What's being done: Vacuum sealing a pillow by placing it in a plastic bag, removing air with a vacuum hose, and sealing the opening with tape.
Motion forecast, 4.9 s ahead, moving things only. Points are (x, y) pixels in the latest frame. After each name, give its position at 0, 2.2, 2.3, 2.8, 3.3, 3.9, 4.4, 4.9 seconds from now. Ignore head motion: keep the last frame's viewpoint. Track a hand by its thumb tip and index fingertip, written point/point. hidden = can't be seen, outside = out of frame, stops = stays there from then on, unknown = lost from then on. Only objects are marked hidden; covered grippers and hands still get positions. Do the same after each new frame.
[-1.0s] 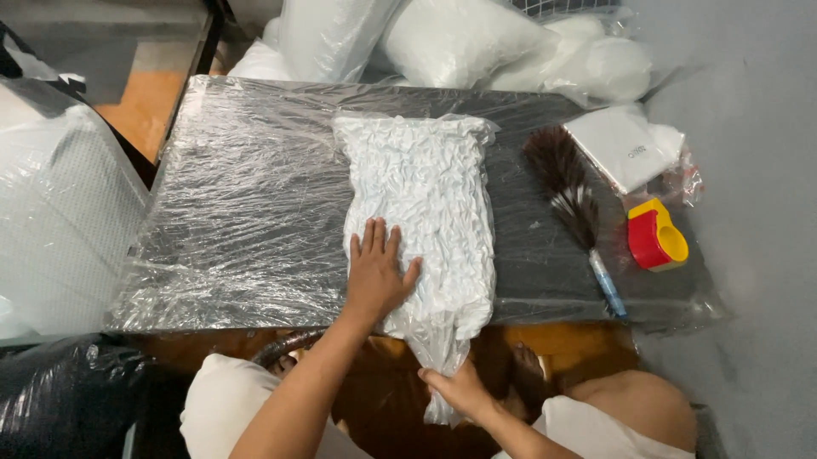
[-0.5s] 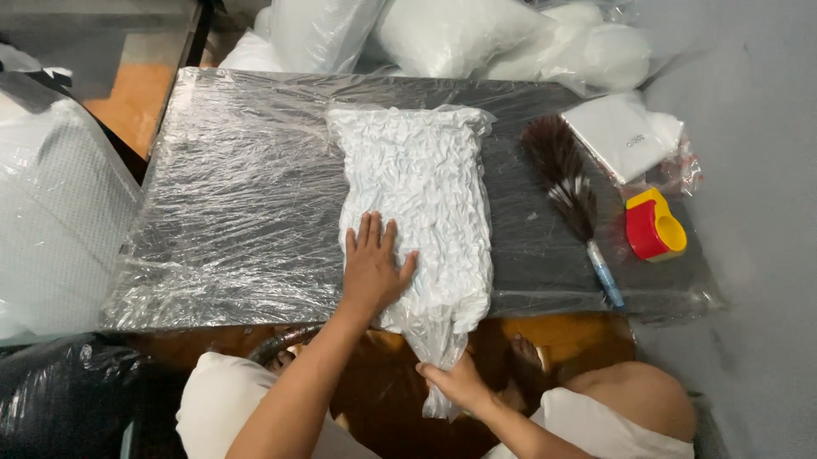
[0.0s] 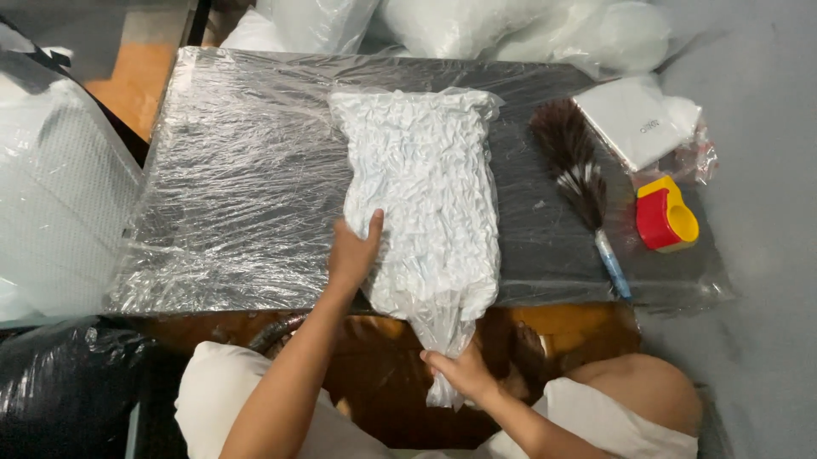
white pillow in clear plastic bag: (423, 201) (425, 222) (423, 219) (420, 217) stops
left hand: (380, 215)/(353, 227) (447, 102)/(432, 109) (420, 98)/(412, 100) (352, 176)/(356, 196) (331, 167)/(339, 191) (349, 148)/(344, 166) (347, 182)/(341, 200) (344, 215)/(341, 232)

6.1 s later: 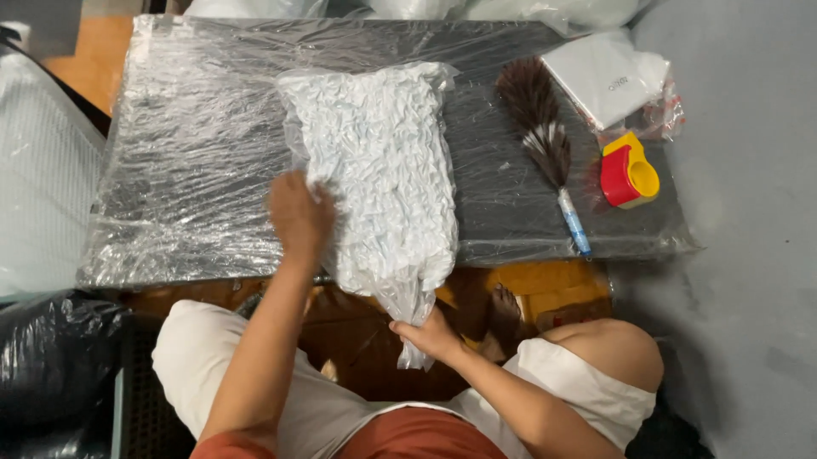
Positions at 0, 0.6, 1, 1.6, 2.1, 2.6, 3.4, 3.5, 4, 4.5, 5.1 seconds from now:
white pillow in clear plastic bag: (378, 179) (371, 169) (381, 163) (380, 157) (382, 162) (378, 161) (382, 176) (381, 173) (371, 161) stops
black vacuum hose with grey nozzle: (312, 276) (299, 277) (309, 273) (289, 273) (300, 274) (297, 274) (290, 280) (289, 281) (284, 285) (288, 290) (309, 295)
left hand: (322, 189)/(312, 179) (450, 168)/(447, 173) (468, 150)/(463, 142) (483, 153)/(471, 146) (505, 173)/(464, 183) (510, 213)/(465, 208) (377, 177)/(337, 138) (341, 188)/(293, 168) (347, 222)/(334, 225) (361, 235)/(340, 234) (400, 310)/(397, 303)
right hand: (390, 320)/(402, 326) (388, 318)/(394, 299) (397, 318)/(399, 290) (397, 321)/(395, 301) (397, 319)/(398, 290) (393, 325)/(398, 293) (398, 324)/(395, 311) (394, 320)/(397, 318) (379, 306)/(389, 315) (378, 305)/(389, 308) (375, 296)/(384, 303)

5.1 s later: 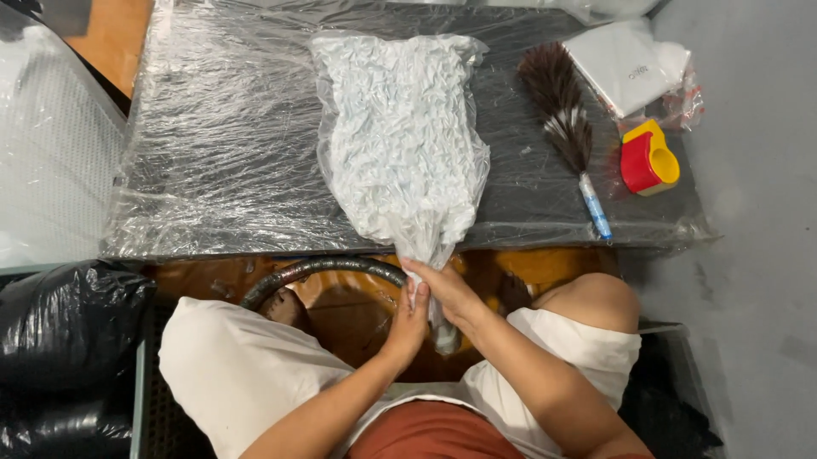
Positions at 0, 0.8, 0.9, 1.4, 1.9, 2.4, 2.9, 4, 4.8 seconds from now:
black vacuum hose with grey nozzle: (338, 263) (339, 275) (339, 280) (336, 286) (339, 289) (330, 290) (325, 295) (323, 298) (340, 289)
left hand: (427, 278)/(420, 276) (374, 284)/(404, 270) (375, 287)/(409, 270) (356, 291)/(424, 305) (408, 305)/(401, 291) (419, 314)/(387, 293) (420, 324)/(387, 291) (419, 345)/(389, 308) (345, 328)/(354, 327)
right hand: (403, 263)/(410, 273) (398, 264)/(398, 270) (396, 259)/(397, 267) (389, 232)/(390, 242) (393, 222)/(389, 234) (392, 218)/(389, 228) (401, 214)/(390, 230) (410, 216)/(393, 225) (430, 241)/(439, 246)

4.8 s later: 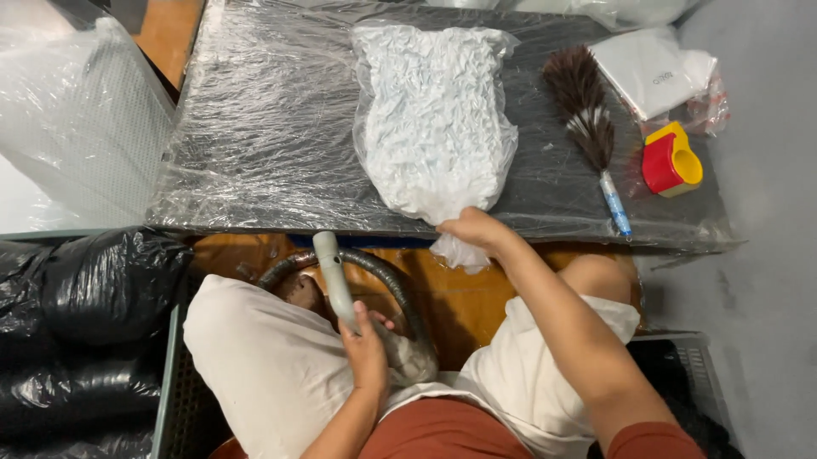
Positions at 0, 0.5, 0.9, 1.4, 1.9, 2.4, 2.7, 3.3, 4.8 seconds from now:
white pillow in clear plastic bag: (434, 121) (426, 122) (426, 134) (420, 155) (422, 139) (429, 131) (444, 135) (445, 169) (424, 125)
black vacuum hose with grey nozzle: (357, 258) (339, 259) (351, 281) stops
left hand: (359, 304)/(366, 306) (417, 268)/(413, 276) (470, 270)/(466, 279) (233, 328)/(228, 341) outside outside outside outside (381, 158)/(368, 185)
right hand: (445, 229)/(453, 236) (442, 232)/(451, 230) (441, 241)/(462, 247) (451, 230)/(445, 221) (446, 225)/(451, 220) (453, 230)/(457, 225) (463, 235)/(468, 232) (481, 195)/(491, 197) (460, 222)/(460, 231)

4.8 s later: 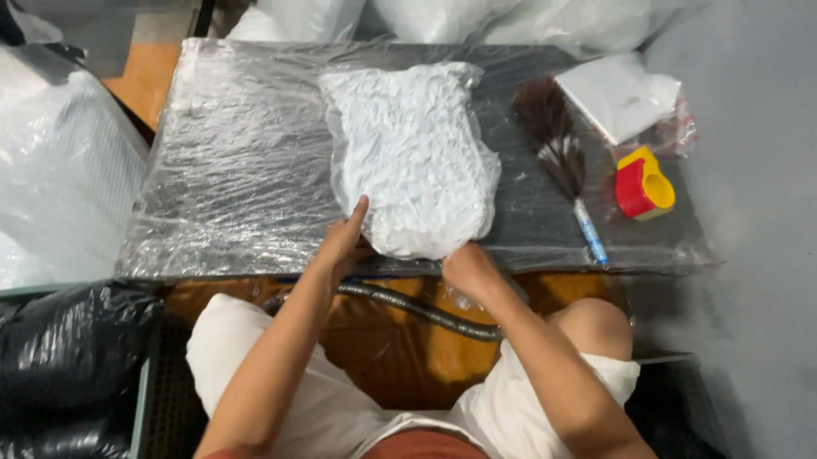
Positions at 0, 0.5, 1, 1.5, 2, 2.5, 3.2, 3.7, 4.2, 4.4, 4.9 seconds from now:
white pillow in clear plastic bag: (411, 159) (410, 107) (392, 154) (400, 165) (408, 120) (413, 161) (414, 165) (418, 160) (414, 159) (428, 173) (431, 176)
left hand: (369, 195)/(356, 219) (452, 166)/(405, 137) (479, 224)/(465, 199) (371, 211)/(365, 238) (460, 201)/(414, 162) (470, 253)/(470, 207) (399, 248)/(403, 267) (429, 265)/(427, 274) (421, 268)/(424, 276) (422, 272)/(427, 276) (418, 278)/(424, 279)
right hand: (450, 255)/(451, 263) (444, 254)/(443, 264) (416, 278)/(416, 289) (420, 278)/(427, 290) (425, 277)/(422, 271) (417, 273)/(422, 290) (421, 276)/(433, 286) (424, 279)/(432, 279) (426, 290)/(428, 279) (421, 300)/(432, 279) (410, 319)/(418, 308)

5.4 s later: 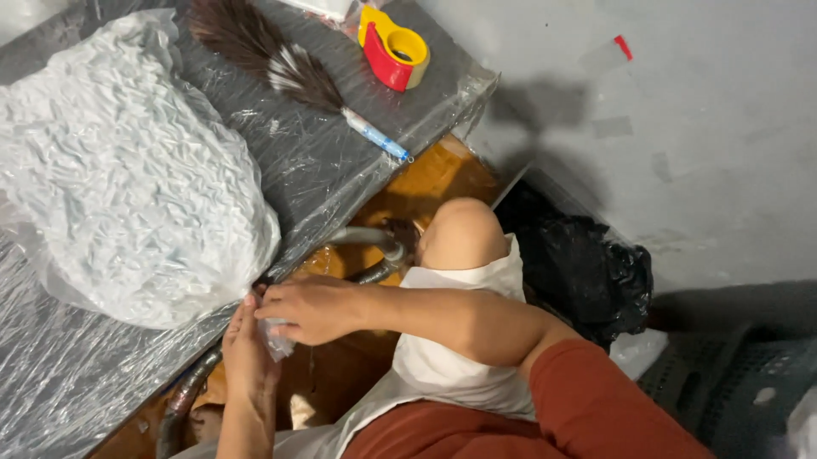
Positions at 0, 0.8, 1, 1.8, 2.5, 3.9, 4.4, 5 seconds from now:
white pillow in clear plastic bag: (128, 179) (108, 179) (102, 183) (108, 195) (125, 205) (124, 226) (130, 221) (133, 220)
red and yellow tape dispenser: (393, 51) (393, 51) (375, 35) (368, 17) (311, 231) (303, 280) (298, 287) (334, 275)
left hand: (247, 301)/(260, 291) (241, 294)/(261, 289) (240, 295)/(264, 289) (244, 294)/(264, 293) (245, 293)/(274, 295) (216, 314)/(254, 292) (235, 304)/(266, 293) (239, 303)/(271, 306)
right hand: (277, 330)/(261, 317) (319, 103)/(324, 84) (367, 67)/(388, 34) (380, 31)/(393, 24) (343, 211)/(316, 200) (323, 272)/(318, 258) (312, 283)/(319, 269) (342, 272)/(352, 257)

